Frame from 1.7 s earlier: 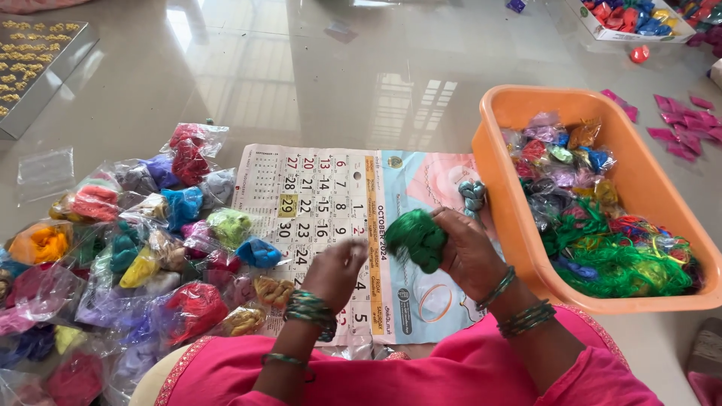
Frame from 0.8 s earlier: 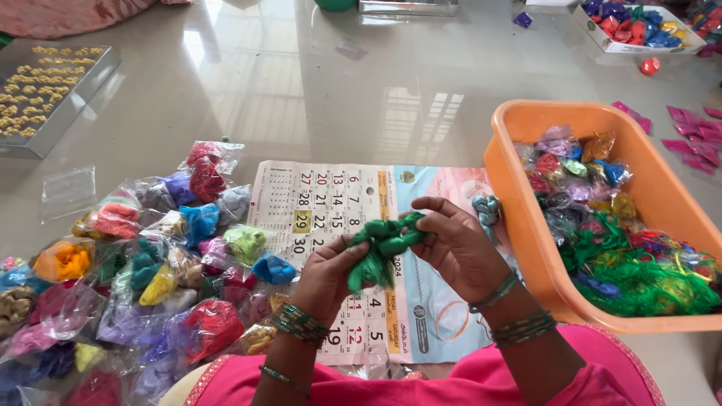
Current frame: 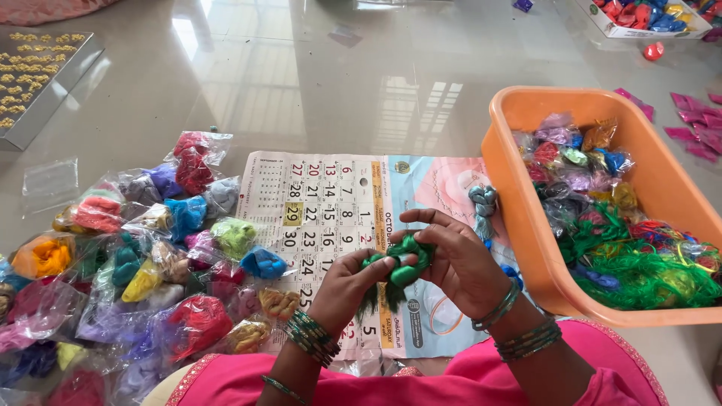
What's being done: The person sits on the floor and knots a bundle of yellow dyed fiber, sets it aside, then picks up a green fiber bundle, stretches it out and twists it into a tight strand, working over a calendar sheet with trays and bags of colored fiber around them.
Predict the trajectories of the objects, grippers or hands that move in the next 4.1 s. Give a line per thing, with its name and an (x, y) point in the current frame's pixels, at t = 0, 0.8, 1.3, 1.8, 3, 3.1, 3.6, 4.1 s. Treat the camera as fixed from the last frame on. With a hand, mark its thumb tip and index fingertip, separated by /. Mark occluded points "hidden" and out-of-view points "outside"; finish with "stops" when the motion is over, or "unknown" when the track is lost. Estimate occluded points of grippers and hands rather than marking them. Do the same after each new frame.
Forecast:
green fiber bundle: (399, 264) (382, 245) (407, 252) (420, 253) (410, 233) (414, 233) (402, 242) (423, 265)
left hand: (386, 263)/(394, 263) (366, 239)/(375, 250) (383, 255)/(393, 259) (404, 285)/(407, 276) (349, 250)/(352, 252) (339, 242)/(345, 251) (329, 240)/(321, 251) (379, 286)/(380, 235)
right hand: (422, 235)/(405, 218) (403, 247)/(393, 239) (426, 227)/(413, 224) (427, 223)/(419, 224) (425, 243)/(421, 249) (430, 243)/(417, 245) (429, 246)/(423, 257) (416, 233)/(414, 269)

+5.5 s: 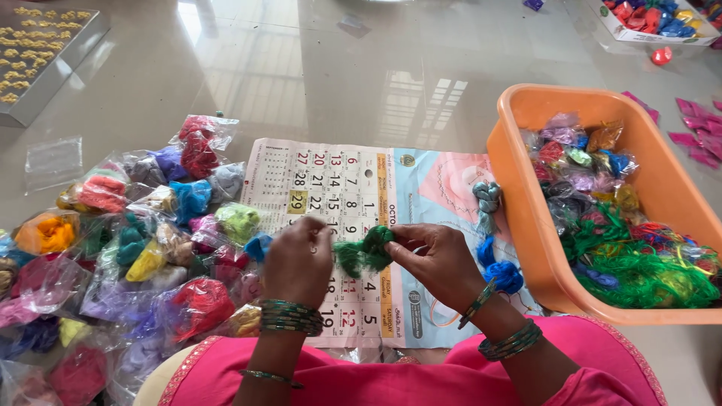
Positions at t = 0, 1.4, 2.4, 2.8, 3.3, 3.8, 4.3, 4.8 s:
green fiber bundle: (370, 250) (380, 272) (372, 249) (380, 255) (371, 260) (386, 268) (380, 264) (386, 256)
left hand: (325, 231)/(317, 235) (369, 244)/(372, 252) (352, 231)/(360, 238) (365, 244)/(371, 248) (370, 243)/(369, 244) (380, 251)/(391, 249) (354, 238)/(367, 238) (355, 240)/(366, 240)
right hand: (390, 247)/(387, 229) (403, 238)/(393, 237) (396, 240)/(387, 236) (406, 233)/(395, 237) (388, 264)/(383, 261) (406, 240)/(402, 246) (402, 250)/(399, 259) (411, 234)/(403, 240)

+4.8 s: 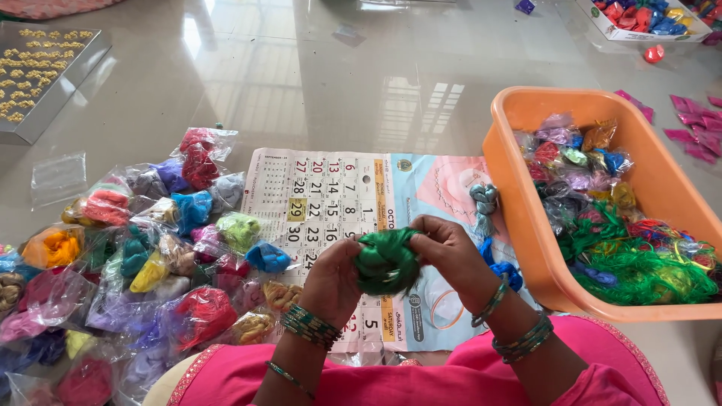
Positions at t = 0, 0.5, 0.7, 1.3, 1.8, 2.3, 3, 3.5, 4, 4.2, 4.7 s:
green fiber bundle: (387, 261) (393, 253) (410, 251) (404, 239) (428, 241) (414, 233) (374, 275) (386, 257) (386, 250) (384, 245) (405, 260)
left hand: (356, 246)/(367, 245) (359, 245)/(366, 243) (363, 246)/(370, 248) (340, 242)/(344, 237) (358, 275)/(369, 263) (377, 294)/(360, 223) (365, 246)/(391, 246) (363, 242)/(374, 234) (358, 238)/(368, 231) (361, 238)/(370, 231) (366, 246)/(368, 242)
right hand: (411, 238)/(404, 244) (408, 255)/(407, 238) (450, 198)/(424, 222) (460, 197)/(451, 209) (489, 179)/(476, 178) (455, 194)/(431, 183) (388, 261)/(387, 253) (399, 237)/(383, 239) (394, 265)/(390, 244) (398, 253)/(390, 244) (466, 235)/(467, 223)

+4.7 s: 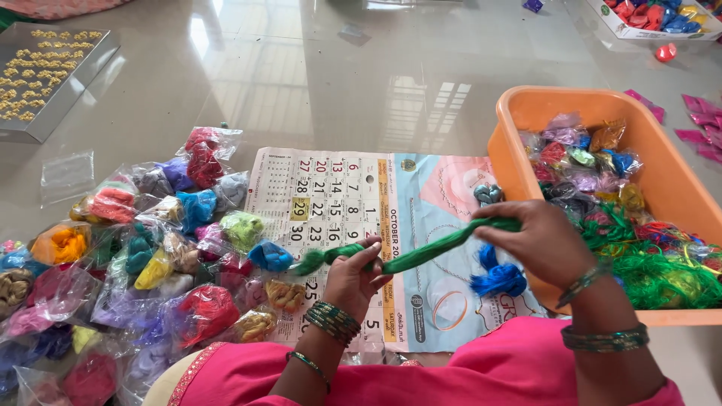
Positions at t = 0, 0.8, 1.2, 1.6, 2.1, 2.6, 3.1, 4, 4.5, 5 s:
green fiber bundle: (413, 258) (408, 222) (392, 226) (369, 233) (373, 269) (365, 230) (364, 216) (388, 214) (421, 198) (395, 212)
left hand: (373, 244)/(376, 240) (314, 222)/(343, 216) (291, 215)/(298, 210) (256, 217)/(262, 203) (348, 235)/(355, 225) (254, 213)/(261, 199) (231, 217)/(232, 200) (264, 206)/(271, 205) (328, 239)/(323, 230) (294, 207)/(292, 198)
right hand: (476, 233)/(476, 222) (514, 199)/(508, 198) (512, 191)/(502, 198) (488, 208)/(482, 217) (445, 248)/(445, 217) (413, 262)/(401, 256) (461, 218)/(450, 208) (493, 191)/(484, 175) (537, 166)/(540, 150) (503, 199)/(494, 195)

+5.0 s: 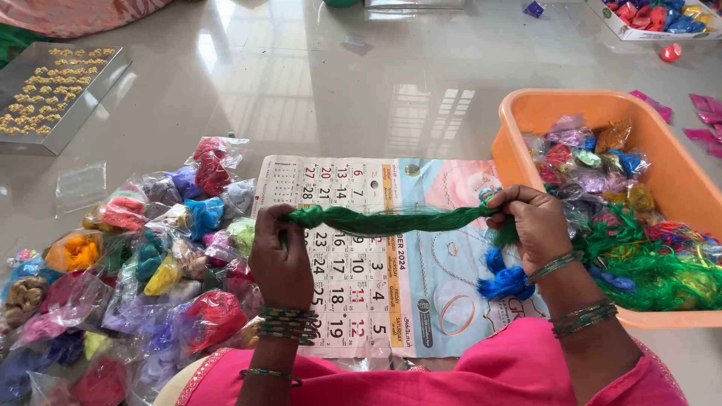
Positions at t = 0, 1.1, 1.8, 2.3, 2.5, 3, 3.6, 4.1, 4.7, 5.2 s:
green fiber bundle: (395, 222) (377, 233) (409, 290) (388, 294) (384, 272) (397, 274) (380, 287) (383, 284) (380, 292) (373, 281)
left hand: (295, 218)/(293, 210) (290, 222)/(302, 223) (352, 291)/(343, 274) (395, 255)/(407, 260) (402, 254)/(407, 255) (398, 258)/(395, 247) (385, 255)/(380, 249) (381, 249)/(385, 258) (385, 268)/(369, 267) (368, 244)/(376, 249)
right hand: (505, 207)/(494, 204) (475, 224)/(460, 224) (449, 223)/(436, 220) (440, 227)/(431, 208) (405, 249)/(399, 231) (408, 243)/(406, 232) (397, 268)/(393, 244) (412, 244)/(395, 242) (383, 285)/(386, 265) (408, 245)/(398, 239)

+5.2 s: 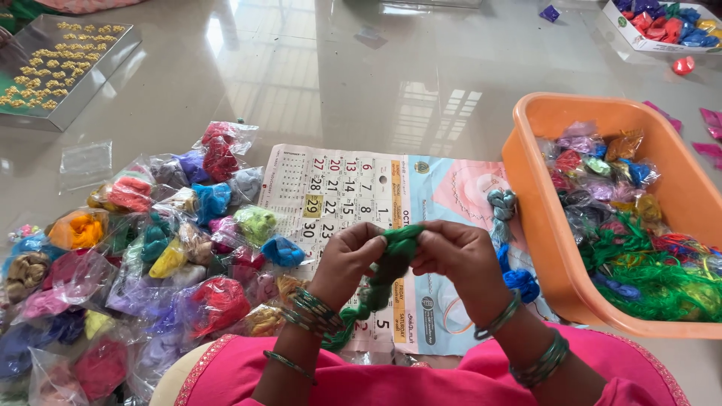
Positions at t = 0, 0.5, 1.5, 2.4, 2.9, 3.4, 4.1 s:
green fiber bundle: (384, 276) (382, 277) (345, 239) (495, 238) (571, 333) (497, 170) (512, 272)
left hand: (380, 238)/(387, 243) (376, 232)/(379, 238) (270, 194)/(298, 188) (341, 237)/(335, 224) (532, 323)/(506, 155) (400, 273)/(406, 260) (545, 238)/(507, 66)
right hand: (422, 241)/(410, 235) (416, 248)/(408, 234) (404, 295)/(396, 288) (532, 206)/(502, 184) (635, 309)/(564, 280) outside/(698, 35) (554, 227)/(535, 161)

